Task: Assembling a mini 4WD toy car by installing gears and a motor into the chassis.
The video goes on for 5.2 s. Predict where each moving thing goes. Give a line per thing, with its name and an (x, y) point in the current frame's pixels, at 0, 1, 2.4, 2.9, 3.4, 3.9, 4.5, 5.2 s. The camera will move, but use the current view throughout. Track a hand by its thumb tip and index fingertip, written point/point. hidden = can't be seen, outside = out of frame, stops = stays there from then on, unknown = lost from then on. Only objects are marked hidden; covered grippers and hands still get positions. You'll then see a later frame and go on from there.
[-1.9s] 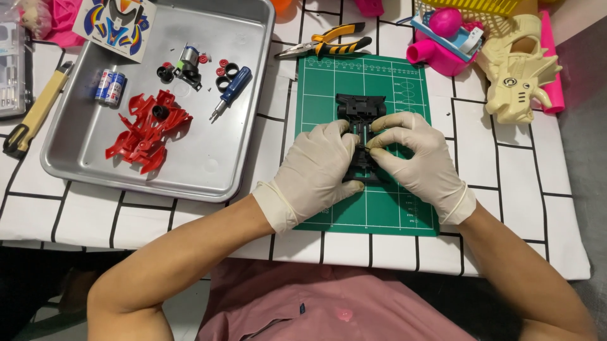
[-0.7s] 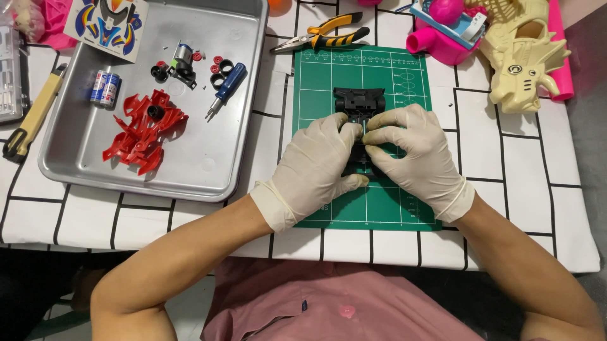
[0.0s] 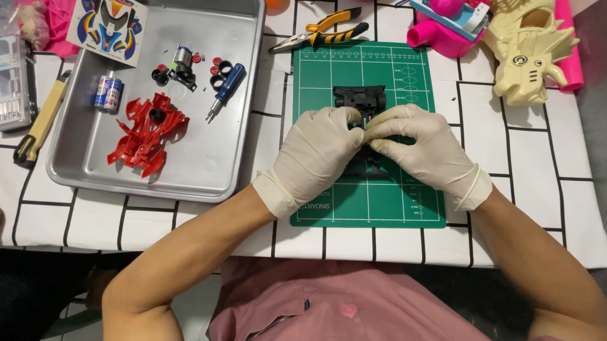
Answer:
left hand: (357, 137)/(360, 138) (356, 187)/(355, 148) (356, 178)/(356, 152) (357, 174)/(359, 148) (356, 174)/(360, 151) (357, 175)/(361, 152) (357, 173)/(362, 148) (356, 173)/(355, 150)
right hand: (372, 143)/(365, 138) (372, 163)/(369, 123) (364, 179)/(357, 123) stops

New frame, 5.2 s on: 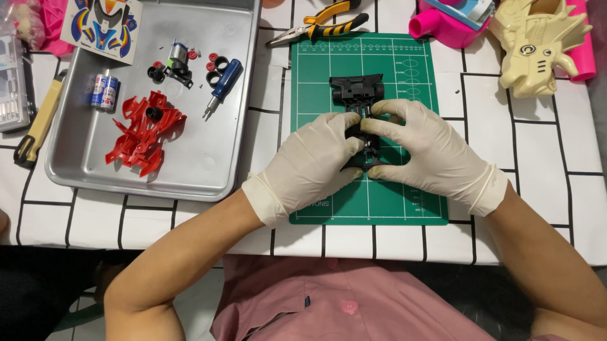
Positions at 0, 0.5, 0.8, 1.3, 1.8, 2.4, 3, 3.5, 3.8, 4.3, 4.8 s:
small metal contact piece: hidden hidden hidden hidden hidden hidden hidden hidden (365, 133) (374, 157) hidden
left hand: (356, 170)/(355, 146) (356, 170)/(354, 147) (356, 167)/(354, 143) (361, 164)/(356, 143) (219, 48)/(217, 54) (147, 71)/(159, 67) (148, 71)/(156, 62) (280, 93)/(286, 88) (362, 132)/(372, 129) (368, 155)/(376, 152) (371, 154)/(377, 154)
right hand: (366, 171)/(357, 120) (366, 170)/(355, 124) (367, 169)/(356, 127) (368, 170)/(357, 130) (387, 140)/(398, 135) (395, 136)/(395, 132) (390, 142)/(394, 136) (392, 135)/(401, 124) (398, 142)/(415, 140) (372, 155)/(383, 155) (380, 149)/(384, 148)

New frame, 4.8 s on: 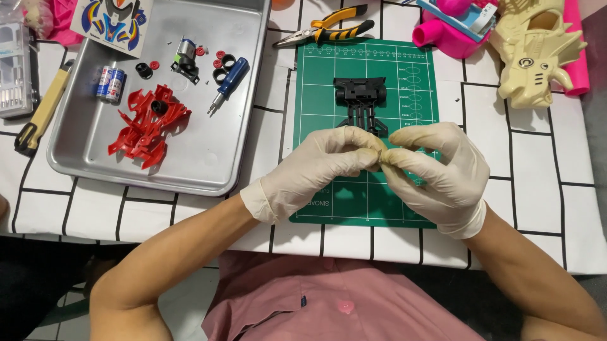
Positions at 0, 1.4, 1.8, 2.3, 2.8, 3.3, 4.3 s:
left hand: (376, 155)/(381, 156) (351, 172)/(349, 120) (351, 173)/(349, 123) stops
right hand: (384, 150)/(388, 149) (362, 137)/(358, 132) (360, 137)/(357, 132) (362, 136)/(359, 135) (357, 137)/(351, 124) (358, 138)/(350, 121) (356, 142)/(344, 111)

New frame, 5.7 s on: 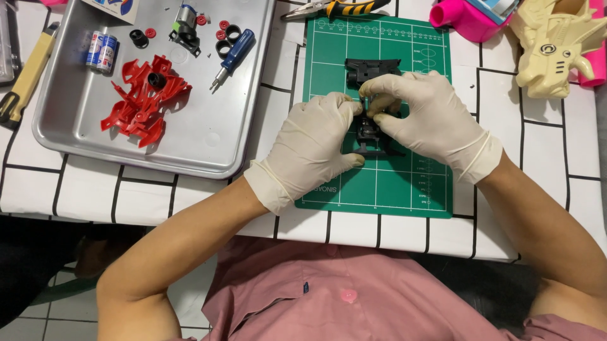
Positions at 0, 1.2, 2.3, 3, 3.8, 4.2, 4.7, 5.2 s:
right hand: (376, 117)/(360, 93) (378, 112)/(362, 94) (379, 115)/(358, 97) (397, 107)/(375, 95) (394, 115)/(372, 102) (391, 113)/(371, 102) (392, 104)/(373, 97) (384, 110)/(362, 101)

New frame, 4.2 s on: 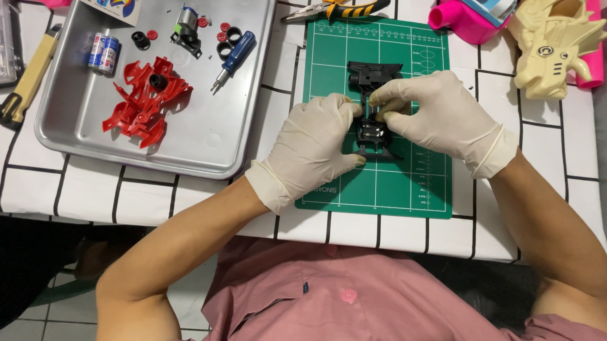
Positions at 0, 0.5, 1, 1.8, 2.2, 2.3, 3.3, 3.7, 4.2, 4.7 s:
black toy car chassis: (373, 111) (372, 110) (372, 110) (372, 110) (372, 111) (374, 111) (388, 109) stops
small silver motor with blue cap: (188, 16) (188, 16) (188, 16) (188, 16) (188, 16) (188, 16) (190, 12) (190, 11) (184, 4) outside
left hand: (365, 162)/(359, 110) (363, 161)/(357, 111) (364, 162)/(355, 110) (364, 162)/(355, 111) (364, 162)/(357, 111) (363, 162)/(357, 111) (201, 8)/outside (192, 7)/outside (177, 2)/(193, 1) outside
right hand: (390, 114)/(371, 103) (391, 106)/(372, 98) (383, 111)/(361, 103) (387, 109)/(365, 103) (386, 106)/(368, 98) (388, 103)/(373, 94) (452, 105)/(460, 97) (454, 102)/(458, 96) stops

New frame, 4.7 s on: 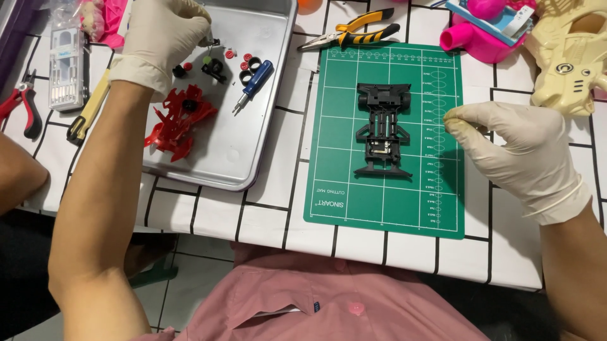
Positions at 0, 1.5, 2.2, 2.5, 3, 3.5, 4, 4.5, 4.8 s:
small silver motor with blue cap: (205, 39) (406, 161) (412, 168) (436, 150) (445, 131) (439, 122) (432, 122) (413, 134) (413, 136)
left hand: (198, 33)/(210, 29) (419, 153)/(435, 132) (418, 148)/(422, 133) (262, 30)/(269, 24) (234, 52)/(243, 46) (376, 95)/(383, 86) (387, 126)/(392, 110) (386, 137)/(391, 116) (397, 134)/(399, 116)
right hand: (450, 121)/(454, 114) (413, 165)/(426, 137) (409, 178)/(417, 150) (426, 154)/(431, 139) (436, 144)/(440, 117) (431, 135)/(432, 110) (440, 131)/(432, 109) (415, 135)/(423, 116) (410, 145)/(410, 123)

